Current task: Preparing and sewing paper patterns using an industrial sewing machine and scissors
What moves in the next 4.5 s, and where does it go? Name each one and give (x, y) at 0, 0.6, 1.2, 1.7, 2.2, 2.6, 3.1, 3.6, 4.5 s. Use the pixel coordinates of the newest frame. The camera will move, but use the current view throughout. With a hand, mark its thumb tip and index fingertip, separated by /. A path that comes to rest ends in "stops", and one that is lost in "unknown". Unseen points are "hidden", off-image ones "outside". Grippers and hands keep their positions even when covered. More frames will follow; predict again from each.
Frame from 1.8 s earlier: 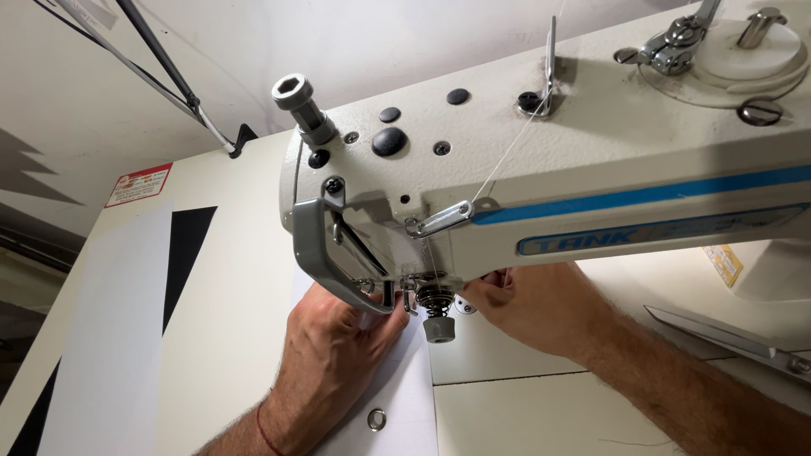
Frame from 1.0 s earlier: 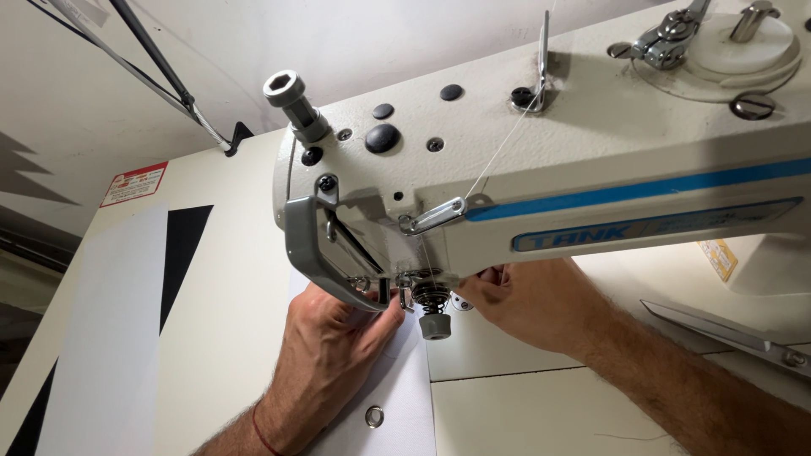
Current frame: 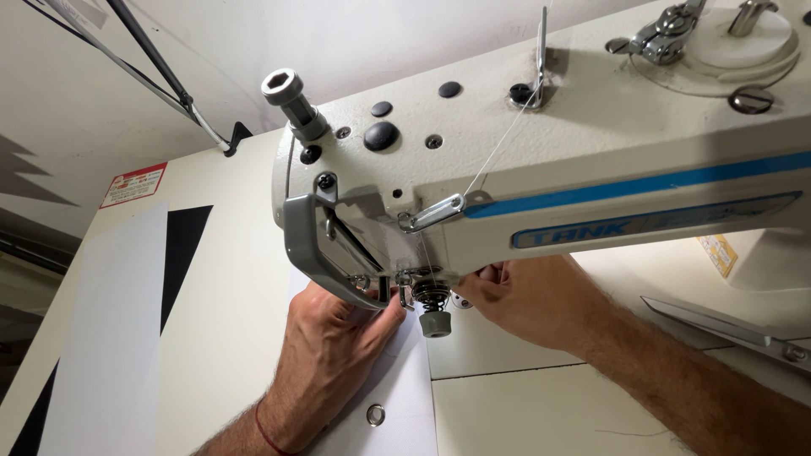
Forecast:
right hand: (458, 282)/(486, 311) (481, 298)/(507, 274) (475, 292)/(504, 286) (459, 290)/(506, 298) (498, 299)/(498, 290) (464, 290)/(506, 291) stops

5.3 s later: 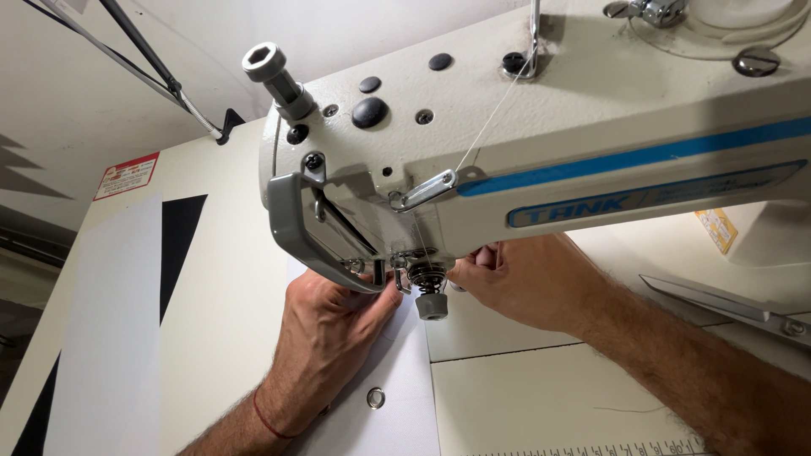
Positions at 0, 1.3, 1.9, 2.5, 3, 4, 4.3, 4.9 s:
white pattern strip with two metal eyelets: (394, 347) (320, 284) (307, 277) (309, 271) (311, 269) (286, 260) (282, 256) (278, 252)
left hand: (394, 278)/(373, 308) (389, 284)/(394, 263) (329, 295)/(344, 282) (383, 354)/(404, 318) (369, 349)/(393, 292) (352, 344)/(368, 289) (350, 344)/(365, 291) (344, 354)/(352, 305)
right hand: (461, 270)/(506, 273) (419, 279)/(429, 271) (448, 342)/(466, 346) (439, 410)/(424, 424) (506, 238)/(494, 198) (523, 263)/(517, 237) (520, 272)/(516, 245) (497, 256)/(497, 226)

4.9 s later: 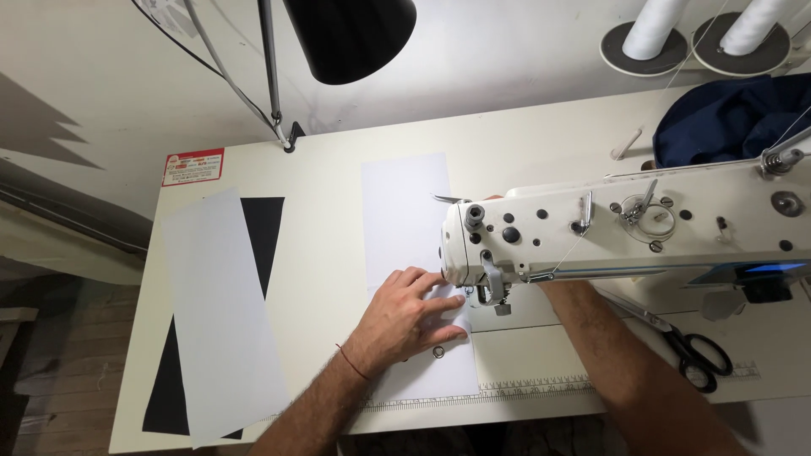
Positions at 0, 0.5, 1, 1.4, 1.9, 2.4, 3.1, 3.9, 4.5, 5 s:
white pattern strip with two metal eyelets: (412, 269) (414, 270) (414, 280) (411, 283) (411, 285) (413, 288) (420, 285) stops
left hand: (464, 332)/(461, 304) (468, 334)/(466, 305) (465, 347)/(460, 304) (447, 335)/(451, 304) (427, 322)/(420, 288) (426, 328)/(429, 296) (475, 362)/(459, 289) stops
right hand: (523, 271)/(521, 249) (517, 282)/(517, 258) (528, 369)/(521, 347) (519, 370)/(513, 347) (518, 370)/(515, 347) (541, 369)/(551, 348) (676, 354)/(725, 328) (673, 355)/(724, 330) (677, 353)/(702, 328) (671, 348)/(698, 325)

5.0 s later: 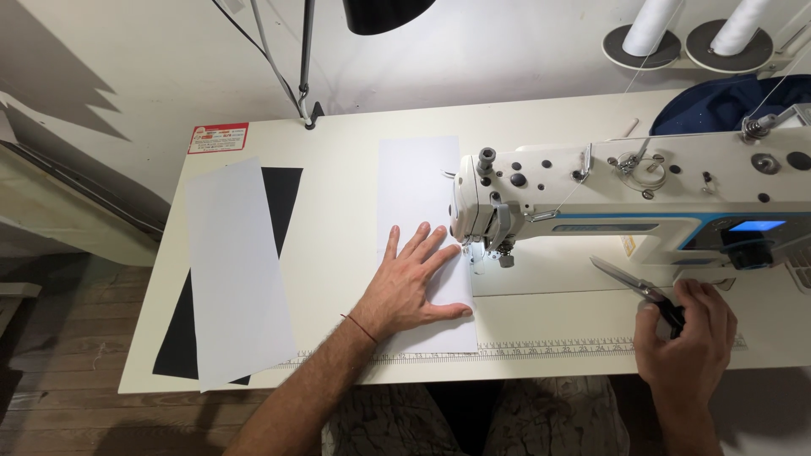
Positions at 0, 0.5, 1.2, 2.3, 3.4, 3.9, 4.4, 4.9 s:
white pattern strip with two metal eyelets: (423, 241) (423, 240) (425, 241) (425, 240) (421, 230) (419, 223) (418, 218) (418, 213)
left hand: (468, 313)/(459, 249) (467, 313)/(458, 249) (469, 315)/(459, 249) (468, 314)/(459, 249) (467, 300)/(455, 239) (466, 293)/(449, 235) (464, 285)/(452, 221) (462, 279)/(450, 222)
right hand: (655, 308)/(679, 285) (655, 307)/(697, 278) (659, 306)/(696, 282) (666, 310)/(697, 285) (460, 378)/(471, 341) (451, 373)/(468, 324) (442, 372)/(464, 317) (438, 364)/(463, 309)

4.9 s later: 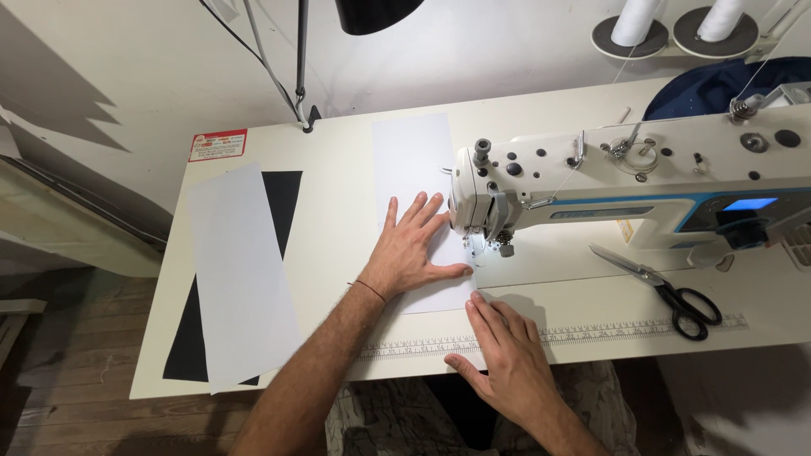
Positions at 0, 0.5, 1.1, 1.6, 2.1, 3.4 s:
white pattern strip with two metal eyelets: (421, 210) (421, 203) (419, 199) (418, 197) (416, 191) (415, 182)
left hand: (467, 273)/(452, 218) (468, 266)/(450, 214) (456, 239)/(451, 201) (454, 235)/(450, 195) (456, 237)/(450, 187) (455, 230)/(449, 173)
right hand: (448, 358)/(470, 303) (447, 351)/(471, 296) (444, 343)/(471, 287) (444, 336)/(469, 279) (443, 330)/(468, 272) (441, 320)/(466, 258)

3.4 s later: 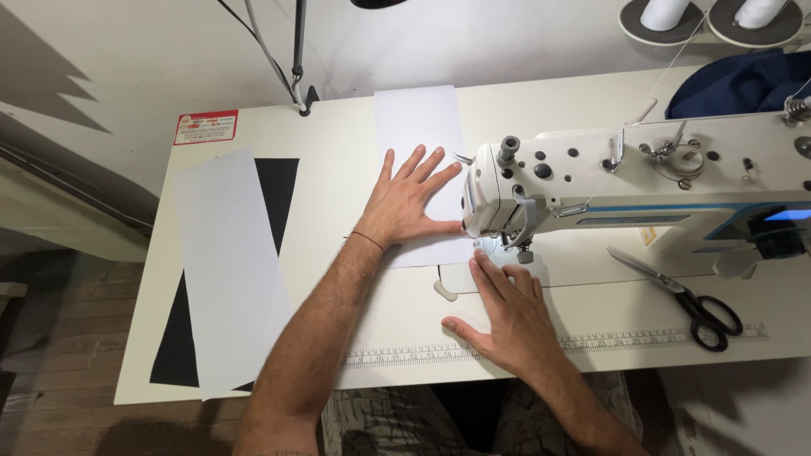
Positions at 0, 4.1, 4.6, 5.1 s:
white pattern strip with two metal eyelets: (422, 175) (427, 172) (427, 183) (377, 210)
left hand: (464, 228)/(458, 165) (425, 198)/(420, 159) (422, 200)/(412, 163) (384, 247)/(363, 211)
right hand: (447, 324)/(475, 260) outside (575, 359)/(577, 350) (567, 352)/(573, 344)

